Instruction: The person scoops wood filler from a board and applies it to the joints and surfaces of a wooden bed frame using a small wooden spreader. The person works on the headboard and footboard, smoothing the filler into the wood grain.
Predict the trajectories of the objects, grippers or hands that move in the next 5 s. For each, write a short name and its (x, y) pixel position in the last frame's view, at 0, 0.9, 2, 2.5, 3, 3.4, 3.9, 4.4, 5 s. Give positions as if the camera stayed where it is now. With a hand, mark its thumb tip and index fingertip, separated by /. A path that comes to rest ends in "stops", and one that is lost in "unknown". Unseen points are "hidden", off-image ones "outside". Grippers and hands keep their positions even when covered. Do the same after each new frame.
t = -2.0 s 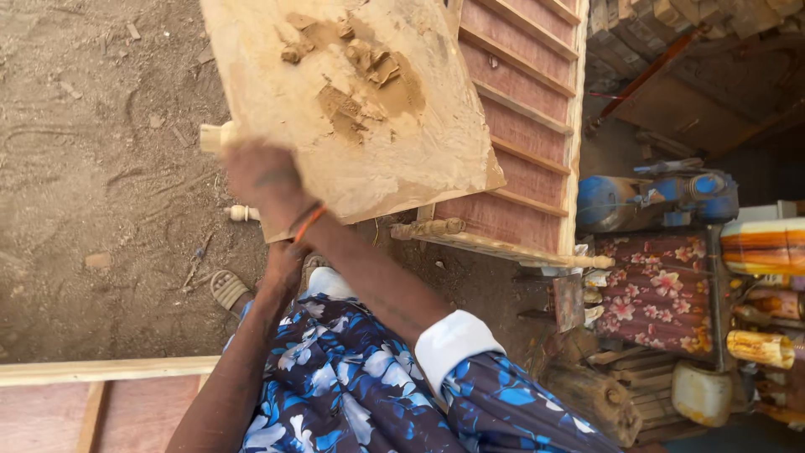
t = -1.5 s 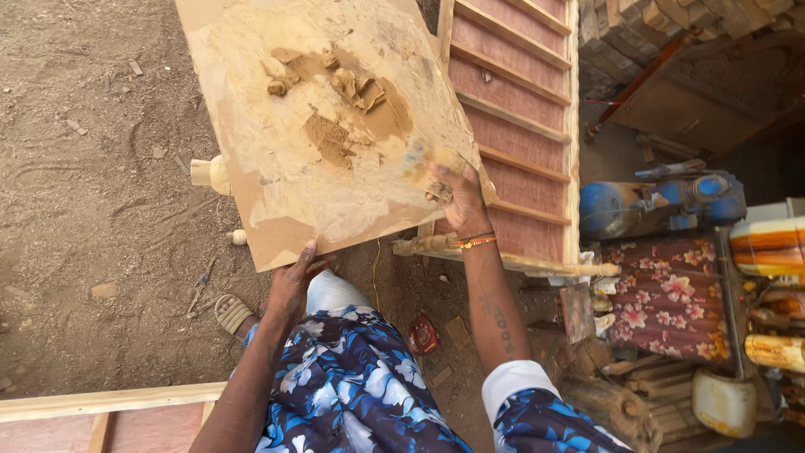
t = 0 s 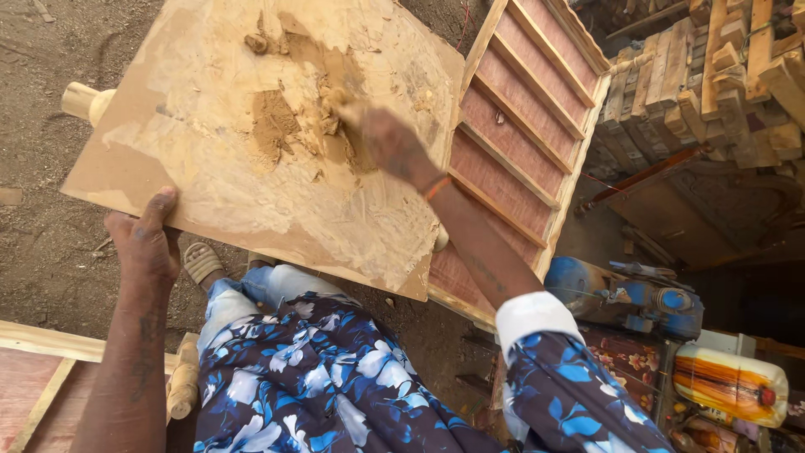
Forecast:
filler-smeared mixing board: (277, 132) (263, 135) (263, 134) (260, 134) (258, 134) (257, 134) stops
small flat filler spreader: (348, 115) (348, 100) (369, 155) (361, 157) (371, 157) (374, 156) (373, 171) (346, 103) (346, 149)
left hand: (170, 193)/(154, 177) (265, 229)/(262, 217) (260, 225)/(257, 215) (257, 223)/(253, 210) (260, 224)/(254, 210) (256, 223)/(249, 210) (258, 223)/(258, 214) (259, 224)/(258, 215) (256, 226)/(246, 209)
right hand: (370, 121)/(368, 127) (379, 106)/(381, 110) (379, 145)/(391, 150) (391, 155)/(384, 160) (394, 148)/(382, 146) (399, 151)/(394, 151) (375, 155)/(376, 167) (370, 110)/(362, 112) (368, 165)/(354, 156)

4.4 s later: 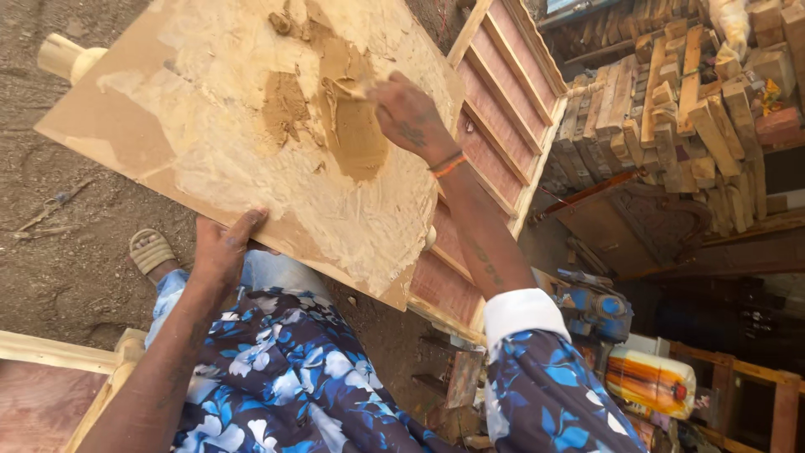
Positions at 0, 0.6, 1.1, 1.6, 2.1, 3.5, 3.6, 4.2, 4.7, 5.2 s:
small flat filler spreader: (358, 91) (352, 138) (392, 165) (374, 219) (348, 249) (368, 252) (343, 260) (402, 181) (369, 151) (397, 128)
left hand: (261, 208)/(257, 199) (259, 210)/(246, 192) (262, 211)/(251, 195) (304, 221)/(304, 214) (291, 213)/(288, 207) (287, 215)/(284, 223) (278, 221)/(270, 232) (272, 236)/(269, 241) (280, 225)/(273, 243) (261, 235)/(261, 253)
right hand: (382, 101)/(373, 102) (373, 156)/(360, 146) (422, 170)/(413, 157) (363, 248)/(375, 223) (334, 275)/(340, 247) (382, 246)/(384, 238) (360, 255)/(359, 243) (422, 178)/(420, 173) (380, 167)/(379, 170) (405, 140)/(412, 119)

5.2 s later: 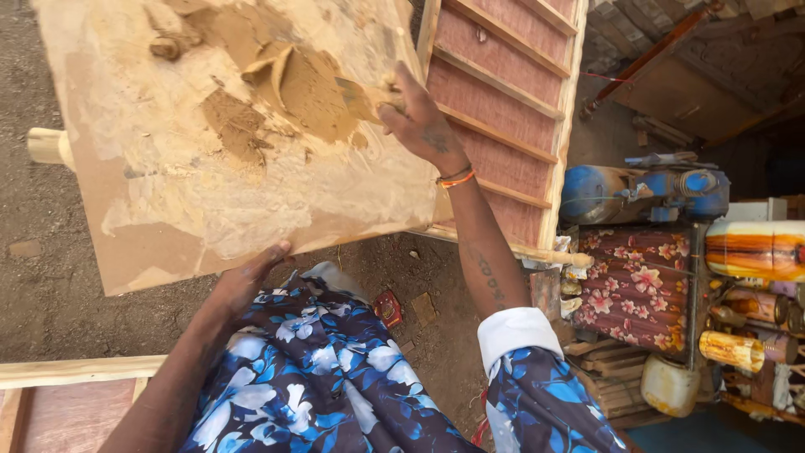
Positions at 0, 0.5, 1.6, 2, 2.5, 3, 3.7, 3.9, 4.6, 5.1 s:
filler-smeared mixing board: (239, 132) (240, 134) (243, 119) (246, 124) (303, 123) (307, 162) stops
small flat filler spreader: (364, 99) (340, 152) (320, 104) (456, 170) (496, 218) (473, 199) (460, 198) (459, 201) (463, 204) (461, 208)
left hand: (281, 248)/(291, 260) (252, 251)/(255, 243) (269, 246)/(270, 240) (250, 246)/(257, 243) (190, 214)/(200, 192) (281, 352)/(299, 329) (246, 368)/(263, 354) (248, 376)/(265, 363) stops
right hand: (375, 109)/(377, 83) (361, 158)/(356, 152) (344, 111)/(341, 114) (477, 180)/(472, 176) (510, 226)/(500, 213) (483, 213)/(468, 203) (468, 208)/(454, 199) (465, 216)/(453, 203) (466, 216)/(457, 201) (466, 221)/(456, 208)

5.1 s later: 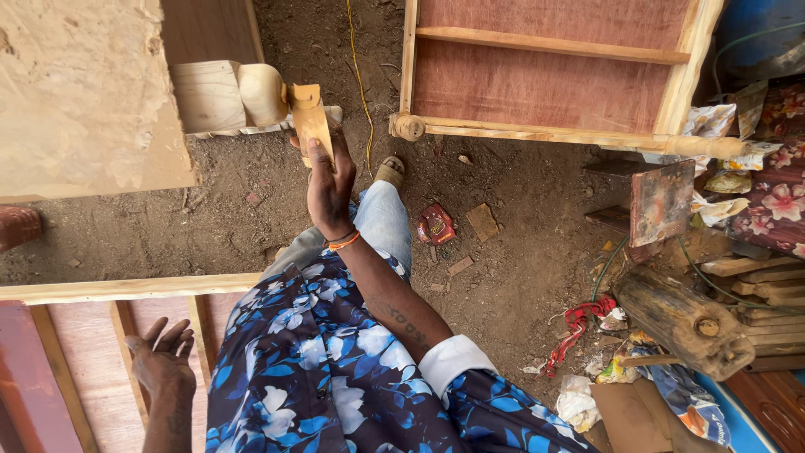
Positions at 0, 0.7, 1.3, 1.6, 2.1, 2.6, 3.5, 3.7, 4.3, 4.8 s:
filler-smeared mixing board: (78, 91) (78, 91) (78, 91) (78, 91) (78, 91) (78, 91) outside outside outside outside
small flat filler spreader: (311, 120) (293, 111) (305, 105) (322, 105) (319, 109) (315, 136) (421, 117) (414, 72) (230, 133) (176, 107)
left hand: (124, 340)/(165, 322) (128, 321)/(169, 306) (130, 319)/(171, 306) (132, 317)/(174, 303) (135, 321)/(176, 308) (137, 316)/(179, 303) outside outside outside outside
right hand: (316, 142)/(310, 119) (294, 136)/(292, 106) (318, 128)/(304, 91) (331, 133)/(310, 108) (332, 129)/(314, 107) (339, 146)/(317, 132) (447, 123)/(433, 97) (441, 85)/(427, 48) (244, 166)/(239, 133) (176, 140)/(166, 97)

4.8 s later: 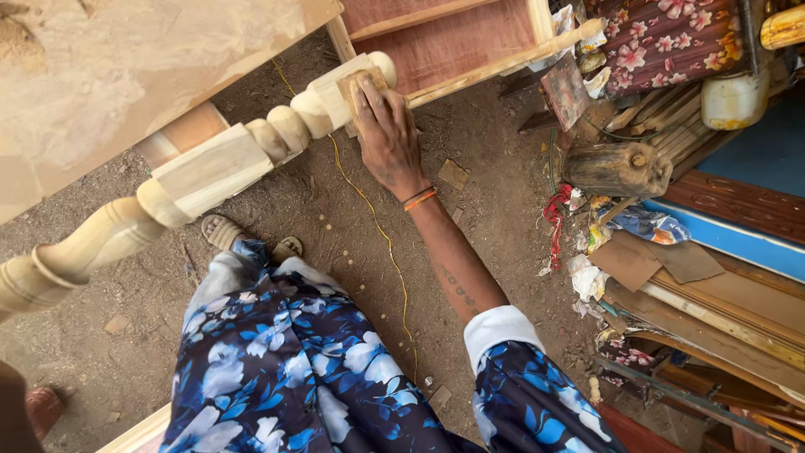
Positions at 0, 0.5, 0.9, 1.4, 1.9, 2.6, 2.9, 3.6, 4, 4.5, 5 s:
small flat filler spreader: (361, 91) (349, 101) (349, 85) (351, 62) (365, 99) (361, 84) (291, 147) (187, 148) (179, 194) (167, 169) (186, 189)
left hand: outside/(9, 305) outside outside outside outside/(14, 252) outside/(20, 256) outside/(18, 258) outside/(13, 257) stops
right hand: (360, 118)/(355, 85) (355, 88)/(362, 85) (360, 111)/(355, 99) (348, 92)/(348, 76) (359, 112)/(361, 87) (358, 108)/(362, 87) (292, 167)/(295, 142) (192, 167)/(198, 149) (177, 223)/(176, 188) (168, 207)/(160, 162) (182, 222)/(185, 183)

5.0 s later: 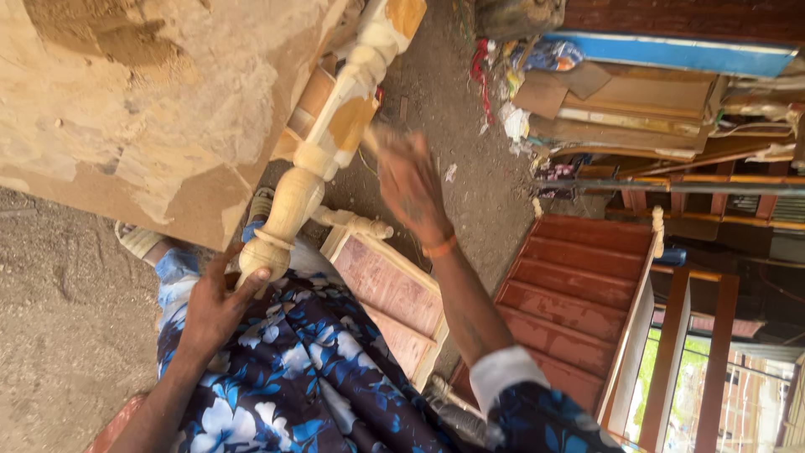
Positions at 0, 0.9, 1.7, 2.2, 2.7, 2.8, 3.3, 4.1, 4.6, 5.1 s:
filler-smeared mixing board: (132, 88) (132, 88) (132, 88) (139, 78) (83, 37) (79, 36) (91, 1) (255, 61) stops
small flat filler spreader: (372, 138) (320, 163) (371, 114) (305, 85) outside outside (403, 84) (398, 140) (379, 134) (392, 127)
left hand: (266, 271)/(240, 246) (268, 272)/(236, 237) (265, 271)/(233, 240) (193, 244)/(193, 231) (171, 214)/(160, 200) (169, 213)/(161, 202) (158, 201)/(154, 188) (264, 255)/(250, 240) (261, 259)/(259, 260) (263, 259)/(260, 263)
right hand: (380, 164)/(370, 135) (328, 185)/(326, 167) (368, 135)/(367, 107) (329, 108)/(319, 75) outside outside (402, 89)/(398, 79) (389, 159)/(387, 141) (379, 152)/(376, 130) (385, 150)/(393, 125)

